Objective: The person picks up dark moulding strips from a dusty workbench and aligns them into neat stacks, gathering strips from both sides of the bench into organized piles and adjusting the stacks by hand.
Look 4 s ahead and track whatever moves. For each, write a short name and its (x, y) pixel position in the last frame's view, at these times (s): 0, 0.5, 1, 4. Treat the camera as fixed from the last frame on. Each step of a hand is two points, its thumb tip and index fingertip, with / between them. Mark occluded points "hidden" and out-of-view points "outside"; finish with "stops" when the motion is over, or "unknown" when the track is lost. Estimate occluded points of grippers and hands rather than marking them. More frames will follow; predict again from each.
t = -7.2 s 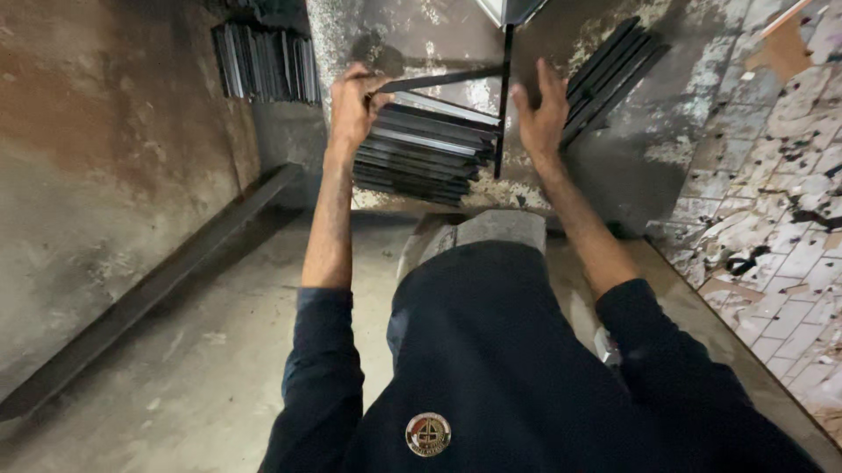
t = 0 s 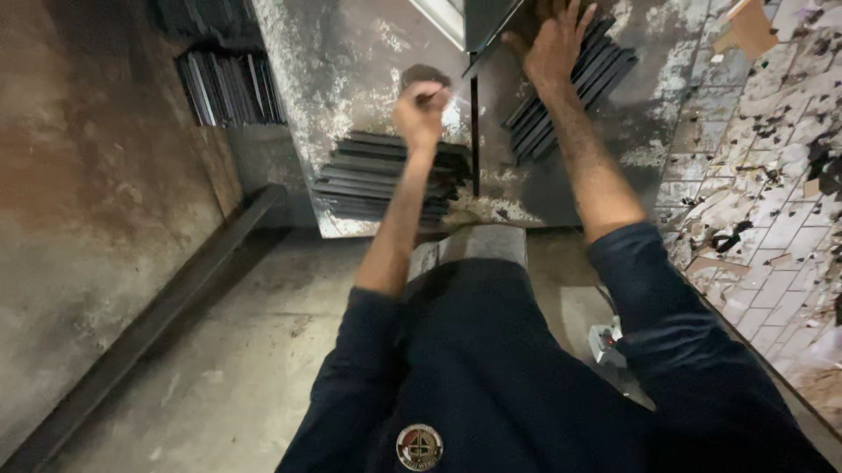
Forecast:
left hand: (450, 75)/(441, 73) (342, 142)/(334, 132) (354, 126)/(360, 103) (388, 181)/(380, 170)

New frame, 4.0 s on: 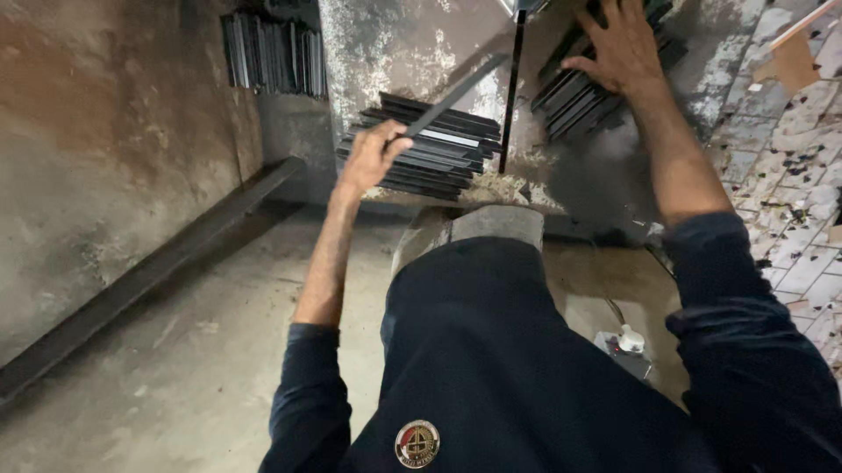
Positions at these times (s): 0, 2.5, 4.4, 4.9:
dark moulding strip: (450, 100) (547, 24) hidden hidden
dark moulding strip: hidden (449, 103) (534, 13) hidden
left hand: (415, 136)/(408, 126) (402, 99)/(399, 84) (514, 15)/(502, 12) (435, 57)/(431, 52)
right hand: (555, 62)/(575, 3) (537, 32)/outside unknown

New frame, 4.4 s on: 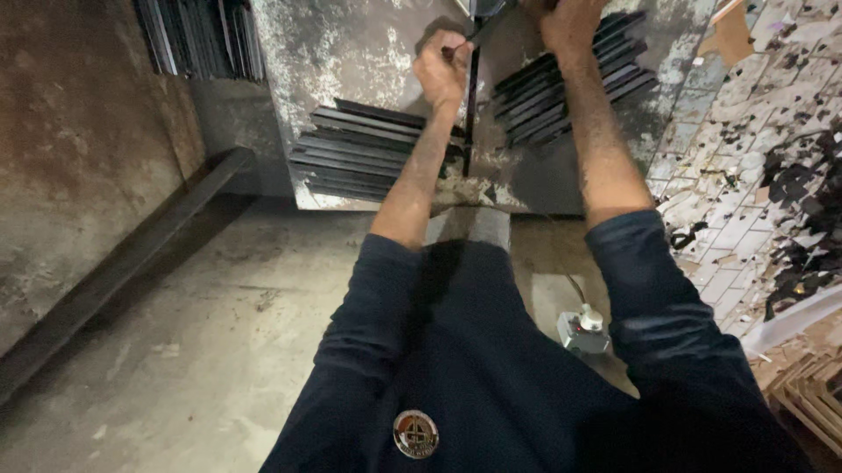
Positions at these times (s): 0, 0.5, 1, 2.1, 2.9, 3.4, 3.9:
dark moulding strip: (388, 112) (388, 112) (388, 112) (434, 127) (494, 40) (513, 3) hidden
left hand: (471, 24)/(459, 21) (391, 67)/(387, 62) (322, 86)/(322, 50) (386, 108)/(384, 96) (466, 45)/(458, 32) (472, 26)/(459, 25) (352, 123)/(347, 120)

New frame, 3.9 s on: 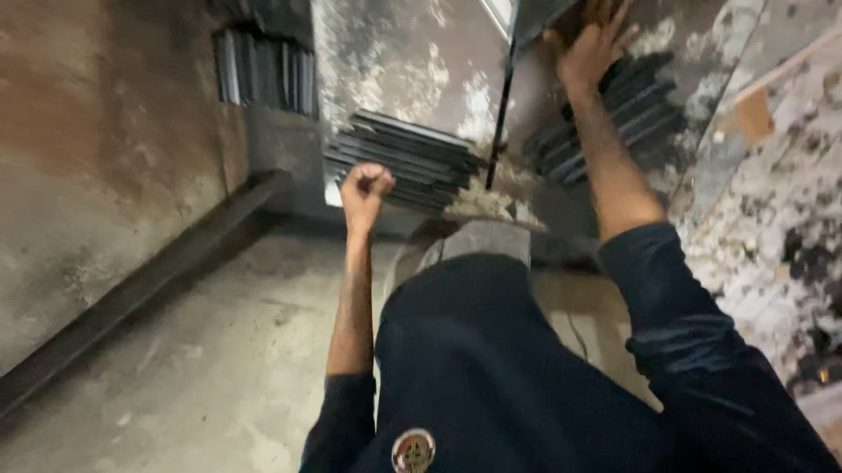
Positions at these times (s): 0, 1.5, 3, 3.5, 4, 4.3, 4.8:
dark moulding strip: hidden hidden (525, 118) (527, 95) (528, 85) (533, 57) (549, 21)
left hand: (389, 170)/(384, 167) (372, 187)/(376, 185) (498, 133)/(500, 128) (502, 106)/(494, 102) (487, 105)/(478, 106) (383, 152)/(376, 154) (364, 134)/(373, 97)

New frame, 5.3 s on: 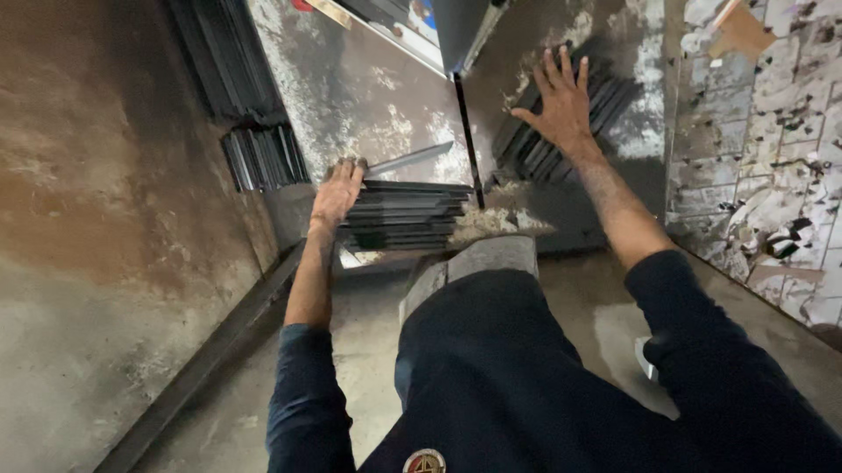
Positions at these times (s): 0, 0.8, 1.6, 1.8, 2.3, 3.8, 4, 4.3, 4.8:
dark moulding strip: (407, 159) (462, 78) (471, 41) (467, 5) hidden hidden hidden hidden hidden
dark moulding strip: hidden hidden hidden hidden hidden (464, 66) (464, 55) (464, 38) (463, 12)
left hand: (359, 176)/(364, 155) (440, 97)/(432, 89) (384, 155)/(380, 156) (351, 171)/(345, 169) (365, 164)/(366, 136) (447, 66)/(433, 67) (430, 85)/(423, 88) (354, 170)/(349, 167) (334, 157)/(337, 128)
right hand: (504, 108)/(531, 53) (459, 51)/(485, 7) (453, 26)/outside outside unknown

